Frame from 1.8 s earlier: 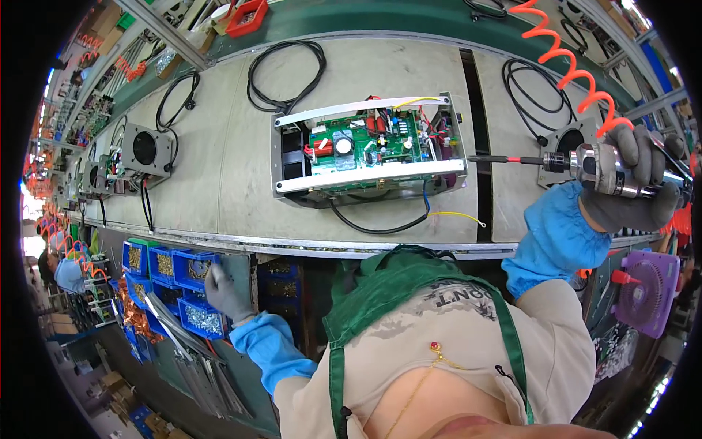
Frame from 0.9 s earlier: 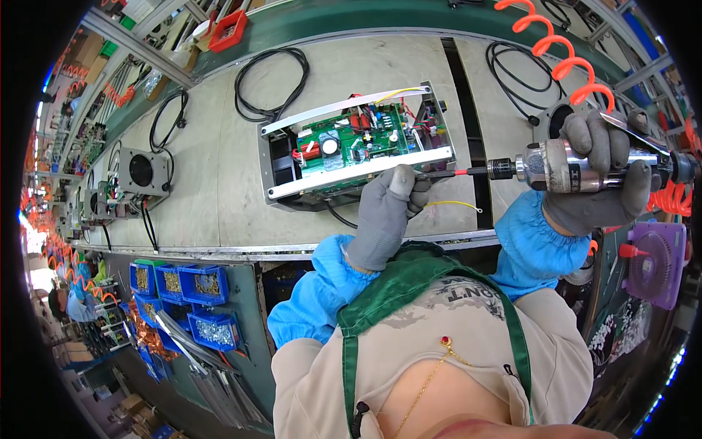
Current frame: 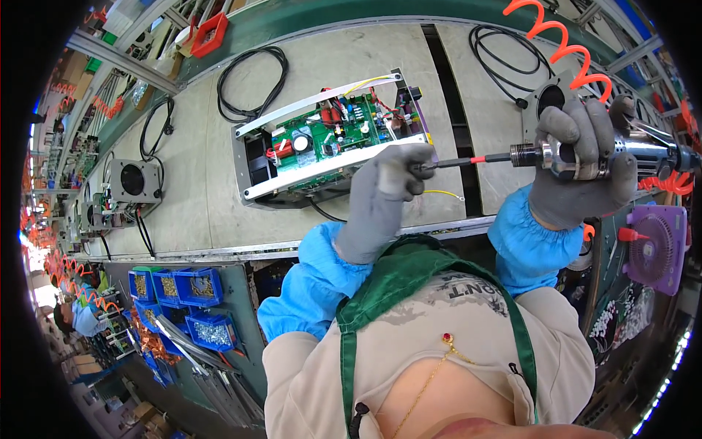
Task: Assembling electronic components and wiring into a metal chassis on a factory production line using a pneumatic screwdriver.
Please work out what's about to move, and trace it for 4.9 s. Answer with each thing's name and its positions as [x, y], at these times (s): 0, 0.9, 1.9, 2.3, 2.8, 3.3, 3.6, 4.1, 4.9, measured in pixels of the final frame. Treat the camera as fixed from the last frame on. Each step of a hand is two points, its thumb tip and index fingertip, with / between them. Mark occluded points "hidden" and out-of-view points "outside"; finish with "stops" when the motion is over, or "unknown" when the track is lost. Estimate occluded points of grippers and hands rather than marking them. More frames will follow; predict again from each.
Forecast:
pneumatic screwdriver: [587, 155] [589, 132] [467, 100] [419, 113] [456, 113] [600, 127] [569, 112] [562, 114] [553, 122]
left hand: [403, 163]/[419, 165] [412, 189]/[411, 185] [416, 156]/[412, 155] [420, 162]/[416, 160] [411, 133]/[413, 118] [418, 137]/[432, 126] [417, 141]/[430, 130] [419, 140]/[431, 129] [425, 129]/[429, 91]
right hand: [631, 173]/[628, 93] [632, 140]/[622, 73] [468, 144]/[452, 108] [455, 154]/[424, 119] [458, 168]/[438, 132] [623, 152]/[631, 47] [563, 120]/[572, 23] [546, 131]/[558, 23] [513, 128]/[512, 40]

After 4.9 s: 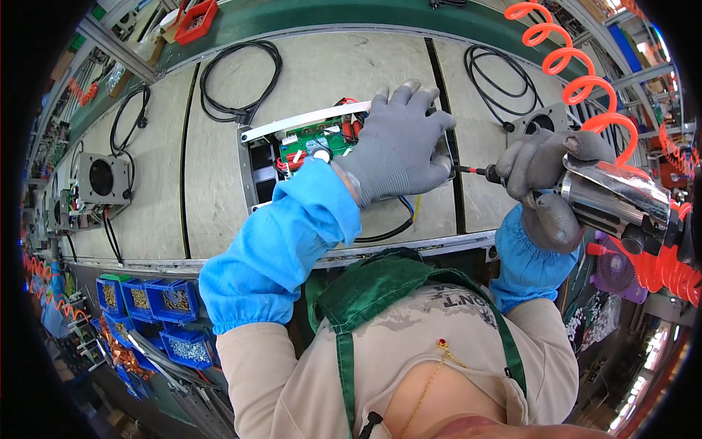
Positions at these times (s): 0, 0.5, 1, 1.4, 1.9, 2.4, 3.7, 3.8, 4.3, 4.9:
pneumatic screwdriver: [587, 192] [589, 179] [582, 161] [574, 143] [570, 135] [620, 205] [593, 325] [588, 311] [546, 260] [483, 251]
open welder chassis with two top rails: [340, 154] [340, 154] [340, 154] [340, 154] [340, 154] [364, 157] [590, 190] stops
grey pallet board: [318, 140] [318, 140] [318, 140] [318, 140] [318, 140] [322, 146] [522, 148] stops
grey pallet board: [143, 176] [143, 176] [143, 176] [143, 176] [143, 176] [143, 176] [143, 176] [143, 176] [139, 180] [162, 171]
left hand: [435, 155]/[443, 118] [433, 181]/[442, 133] [433, 170]/[446, 130] [439, 161]/[443, 121] [180, 180]/[171, 174] [204, 221]/[194, 225] [432, 201]/[438, 204] [420, 193]/[427, 193] [119, 206]/[112, 207] [118, 196]/[113, 195]
right hand: [557, 192]/[565, 110] [544, 196]/[567, 126] [540, 156]/[565, 64] [525, 158]/[542, 85] [532, 146]/[540, 96] [657, 233]/[681, 168] [595, 344]/[594, 336] [591, 328]/[597, 314] [565, 277]/[561, 230] [479, 236]/[488, 223]

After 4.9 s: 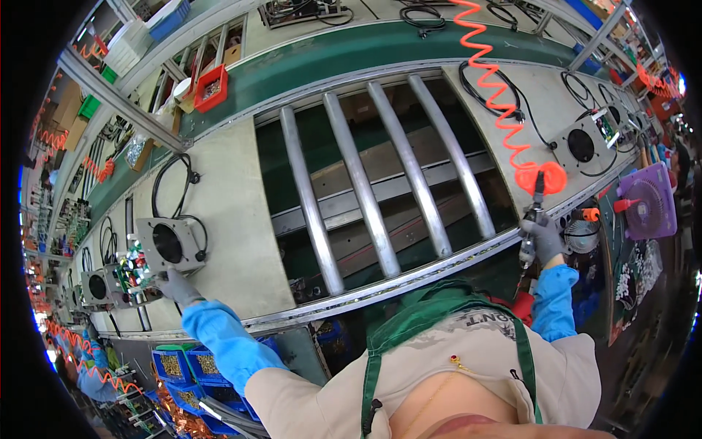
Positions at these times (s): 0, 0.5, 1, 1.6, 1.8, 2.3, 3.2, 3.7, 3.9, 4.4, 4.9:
pneumatic screwdriver: [531, 236] [521, 228] [502, 208] [458, 188] [457, 200] stops
open welder chassis with purple front panel: [160, 252] [225, 231] [354, 181] [385, 163] [374, 164] stops
grey pallet board: [214, 236] [293, 207] [364, 188] [370, 188] stops
left hand: [169, 265]/[162, 265] [286, 215]/[273, 214] [438, 197]/[416, 170] [362, 214]/[368, 214] [368, 208]/[372, 207] [366, 205]/[361, 199] [371, 209]/[362, 192] [372, 212]/[364, 193] [371, 212]/[364, 193] [371, 216]/[370, 207] [363, 217]/[368, 210]
right hand: [525, 224]/[527, 212] [512, 223]/[512, 209] [498, 194]/[494, 187] [460, 177]/[460, 161] [442, 188]/[431, 182] [362, 200]/[358, 196] [354, 183]/[351, 180] [355, 184]/[353, 178] [352, 169]/[341, 162] [349, 200]/[323, 189] [366, 199]/[348, 197]

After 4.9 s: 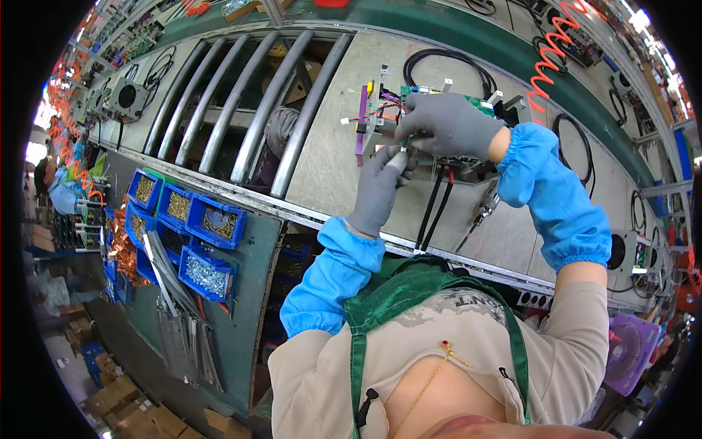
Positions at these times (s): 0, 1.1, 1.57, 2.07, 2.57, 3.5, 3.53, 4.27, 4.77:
left hand: [401, 154]/[409, 152] [393, 156]/[403, 140] [399, 161]/[408, 144] [356, 126]/[354, 125] [376, 77]/[386, 93] [419, 149]/[425, 133] [421, 149]/[427, 133] [428, 151]/[430, 149] [426, 151]/[430, 148]
right hand: [415, 139]/[401, 127] [409, 130]/[410, 128] [405, 136]/[408, 129] [375, 116]/[370, 107] [394, 81]/[392, 72] [413, 96]/[416, 86] [415, 97]/[416, 86] [414, 97]/[416, 87] [421, 94]/[427, 90]

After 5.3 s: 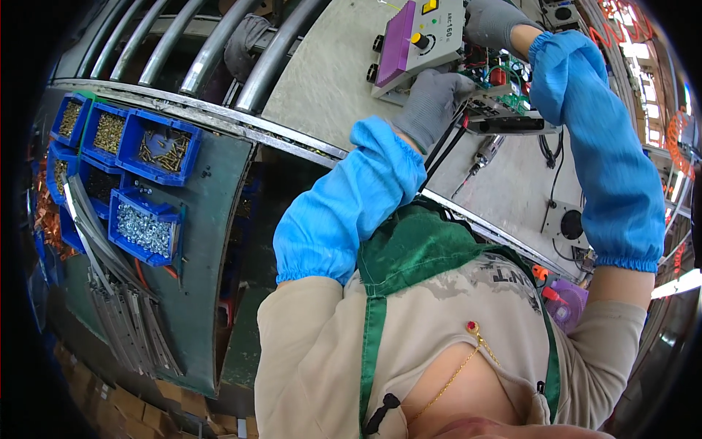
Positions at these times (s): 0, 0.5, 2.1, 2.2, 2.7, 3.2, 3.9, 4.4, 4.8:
left hand: [466, 78]/[471, 81] [466, 82]/[471, 79] [466, 151]/[480, 109] [480, 161]/[498, 141] [474, 148]/[470, 125] [469, 116]/[463, 129] [493, 69]/[498, 60] [474, 28]/[468, 19] [474, 26]/[466, 17]
right hand: [467, 30]/[468, 25] [462, 24]/[467, 24] [458, 132]/[455, 114] [453, 148]/[459, 125] [454, 125]/[457, 95] [477, 138]/[476, 119] [502, 100]/[495, 93] [476, 70]/[477, 60] [490, 64]/[483, 53]

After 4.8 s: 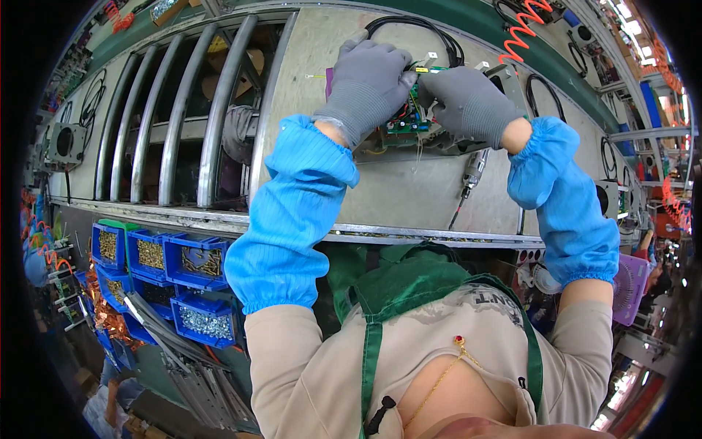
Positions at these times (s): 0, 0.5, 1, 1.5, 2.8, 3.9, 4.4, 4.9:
pneumatic screwdriver: [474, 170] [474, 170] [474, 170] [474, 170] [474, 170] [472, 180] [444, 221] [439, 225]
left hand: [410, 74]/[401, 64] [406, 74]/[407, 63] [409, 73]/[412, 64] [432, 177]/[439, 160] [450, 134]/[442, 132] [417, 210]/[411, 201] [418, 213]/[422, 211] [217, 280]/[211, 276]
right hand: [440, 105]/[431, 95] [443, 105]/[426, 82] [450, 106]/[431, 84] [443, 104]/[423, 88] [452, 113]/[450, 106] [475, 173]/[465, 162] [441, 231]/[429, 222] [456, 217]/[430, 231]

